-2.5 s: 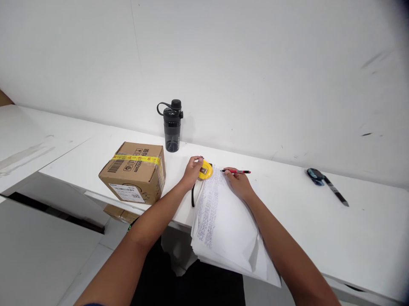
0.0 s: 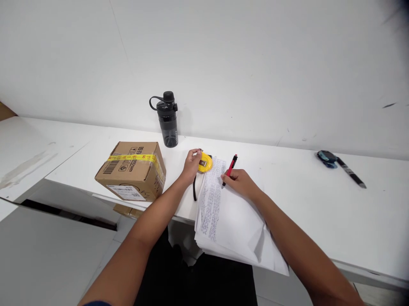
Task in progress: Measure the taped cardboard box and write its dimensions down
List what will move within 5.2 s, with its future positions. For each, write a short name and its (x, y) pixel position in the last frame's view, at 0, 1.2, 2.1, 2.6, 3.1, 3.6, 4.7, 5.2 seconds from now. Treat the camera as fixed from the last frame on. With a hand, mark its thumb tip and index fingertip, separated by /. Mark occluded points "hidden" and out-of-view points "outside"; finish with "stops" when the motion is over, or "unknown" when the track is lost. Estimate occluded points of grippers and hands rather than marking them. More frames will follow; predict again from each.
cardboard box with yellow tape: (132, 171) (132, 171) (132, 171) (132, 171) (132, 171) (132, 171) (132, 171) (118, 180)
yellow tape measure: (204, 162) (206, 163) (215, 173) (181, 204) (156, 168) (160, 160) (131, 207) (157, 184)
red and black pen: (230, 169) (219, 188) (223, 181) stops
left hand: (202, 150)/(201, 152) (203, 150)/(202, 152) (211, 153)/(209, 154) (163, 195)/(155, 185) (40, 200)/(53, 195) (99, 158)/(95, 166) (113, 142)/(122, 151) (89, 209)/(82, 180)
right hand: (222, 177)/(234, 183) (216, 200)/(229, 204) (224, 176)/(222, 167) (176, 212)/(179, 182) (164, 169)/(161, 149) (162, 168)/(162, 142) (116, 224)/(132, 186) (149, 193)/(171, 160)

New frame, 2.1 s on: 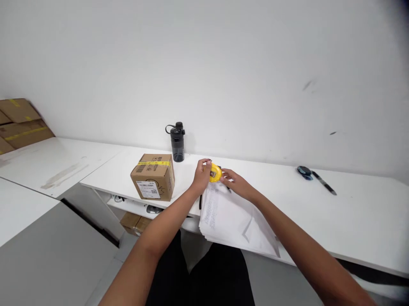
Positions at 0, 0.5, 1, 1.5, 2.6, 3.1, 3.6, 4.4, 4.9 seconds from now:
cardboard box with yellow tape: (153, 176) (153, 176) (153, 176) (153, 176) (153, 176) (142, 179) (161, 190) (160, 188) (158, 188)
yellow tape measure: (215, 173) (193, 175) (176, 163) (178, 160) (161, 184) (175, 174) (127, 173) (176, 175) (160, 173)
left hand: (211, 158)/(210, 160) (186, 163)/(180, 165) (110, 178)/(112, 178) (138, 159)/(134, 164) (156, 145)/(157, 152) (126, 194)/(121, 175) (134, 183)/(130, 175) (134, 181)/(136, 172) (134, 180)/(136, 172)
right hand: (221, 175)/(220, 171) (189, 182)/(191, 167) (180, 166)/(178, 155) (179, 164)/(179, 150) (155, 190)/(163, 171) (172, 177)/(184, 160) (128, 175)/(122, 163) (177, 176)/(174, 167) (160, 174)/(155, 165)

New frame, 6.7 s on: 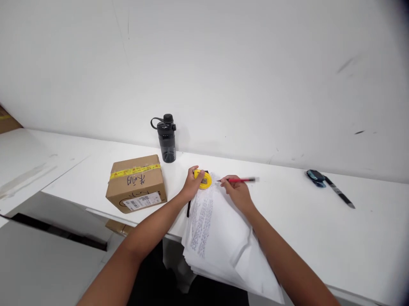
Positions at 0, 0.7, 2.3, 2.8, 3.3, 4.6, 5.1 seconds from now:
yellow tape measure: (203, 179) (204, 180) hidden (201, 179) (197, 180) (208, 232) (120, 213)
red and black pen: (236, 180) (235, 189) (234, 191) (235, 190) (232, 191) hidden hidden
right hand: (223, 179)/(223, 183) (216, 186)/(219, 194) (218, 187)/(220, 195) (218, 187)/(221, 196) (220, 188)/(222, 196) (190, 245)/(190, 197) (121, 231)/(127, 185)

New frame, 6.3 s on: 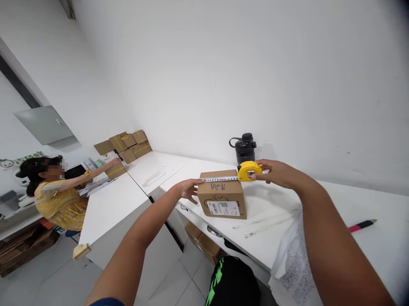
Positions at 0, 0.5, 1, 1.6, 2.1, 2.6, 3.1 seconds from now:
yellow tape measure: (249, 172) (245, 170) (219, 196) (207, 196) (208, 194) (204, 202) (203, 206)
left hand: (206, 181)/(207, 185) (201, 176)/(199, 181) (226, 167)/(221, 171) (229, 171)/(229, 174) stops
right hand: (253, 176)/(251, 166) (247, 177)/(248, 171) (217, 199)/(215, 190) (199, 199)/(209, 192) (200, 198)/(214, 189) (194, 206)/(210, 198) (193, 213)/(209, 202)

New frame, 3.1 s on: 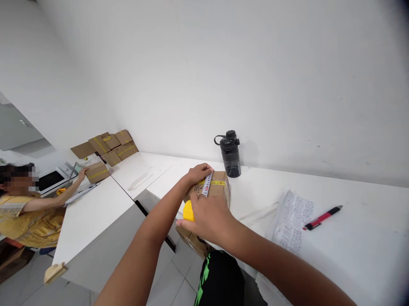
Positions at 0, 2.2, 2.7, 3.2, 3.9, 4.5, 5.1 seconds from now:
cardboard box with yellow tape: (213, 189) (188, 191) (205, 200) (205, 202) (206, 207) (213, 201) (213, 199)
yellow tape measure: (189, 211) (210, 172) (199, 178) (200, 175) (199, 176) (249, 176) (244, 177)
left hand: (213, 171)/(212, 174) (184, 166)/(187, 173) (193, 183)/(193, 185) unknown
right hand: (177, 220)/(195, 206) (211, 177)/(206, 161) (200, 181)/(198, 168) (201, 178)/(199, 164) (202, 180)/(196, 165) (249, 179)/(240, 164) (249, 180)/(236, 166)

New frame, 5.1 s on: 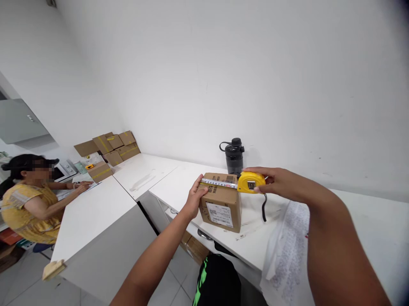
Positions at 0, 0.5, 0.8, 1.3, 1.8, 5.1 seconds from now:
cardboard box with yellow tape: (220, 201) (218, 210) (217, 216) (220, 200) (217, 186) (217, 186)
yellow tape measure: (251, 182) (206, 178) (207, 182) outside outside (268, 200)
red and black pen: (318, 230) (318, 230) (318, 230) (318, 230) (318, 230) (328, 229)
left hand: (208, 187)/(202, 175) (207, 188)/(204, 175) (205, 191)/(202, 177) (206, 186)/(199, 175) outside unknown
right hand: (257, 185)/(244, 170) (214, 185)/(205, 167) (212, 186)/(204, 173) outside outside (350, 225)/(334, 213)

